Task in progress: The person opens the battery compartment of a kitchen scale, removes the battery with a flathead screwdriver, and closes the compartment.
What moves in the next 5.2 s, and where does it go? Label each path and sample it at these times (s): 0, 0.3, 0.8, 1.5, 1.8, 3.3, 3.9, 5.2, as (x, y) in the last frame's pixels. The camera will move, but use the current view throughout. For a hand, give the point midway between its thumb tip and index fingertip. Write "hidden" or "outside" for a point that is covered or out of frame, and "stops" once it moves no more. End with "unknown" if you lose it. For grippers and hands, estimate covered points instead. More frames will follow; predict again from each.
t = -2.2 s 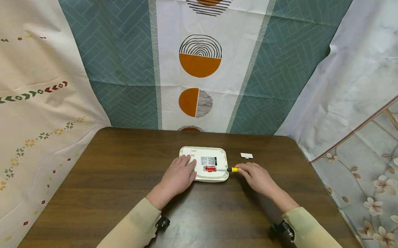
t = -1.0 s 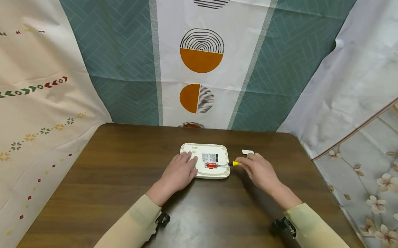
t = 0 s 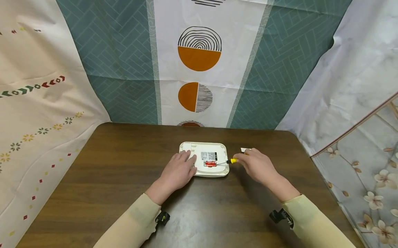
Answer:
yellow-handled flathead screwdriver: (233, 161) (233, 162) (236, 162) (246, 162) (263, 157) (272, 161) stops
right hand: (234, 162) (235, 163) (238, 162) (248, 164) (265, 161) (273, 164) (266, 157) (221, 159)

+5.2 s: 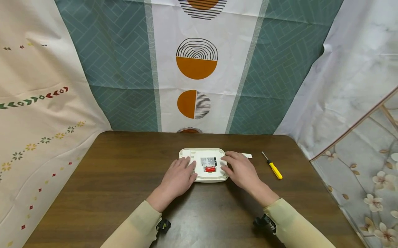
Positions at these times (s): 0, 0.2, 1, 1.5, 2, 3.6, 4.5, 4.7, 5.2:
red battery: (210, 168) (210, 168) (210, 168) (210, 168) (211, 168) (225, 161) (242, 162) (246, 163) (249, 166)
right hand: (220, 164) (218, 166) (215, 168) (215, 168) (214, 168) (228, 166) (246, 167) (250, 169) (253, 172)

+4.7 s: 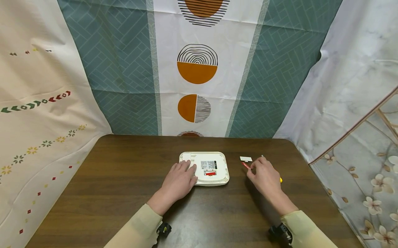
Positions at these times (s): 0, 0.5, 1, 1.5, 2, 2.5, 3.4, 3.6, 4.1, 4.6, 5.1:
right hand: (250, 172) (253, 175) (253, 179) (252, 179) (250, 177) (246, 167) (228, 166) (221, 168) (214, 175) stops

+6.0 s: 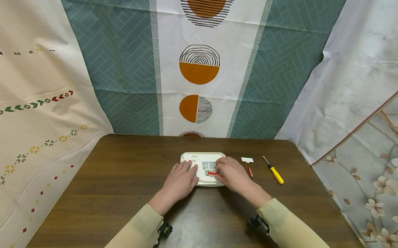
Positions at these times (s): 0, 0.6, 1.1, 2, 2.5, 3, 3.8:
red battery: (213, 174) (220, 171) (233, 167) (255, 167) (261, 169) (261, 171) (260, 173)
right hand: (216, 175) (224, 174) (235, 173) (257, 173) (265, 175) (264, 176) (263, 178)

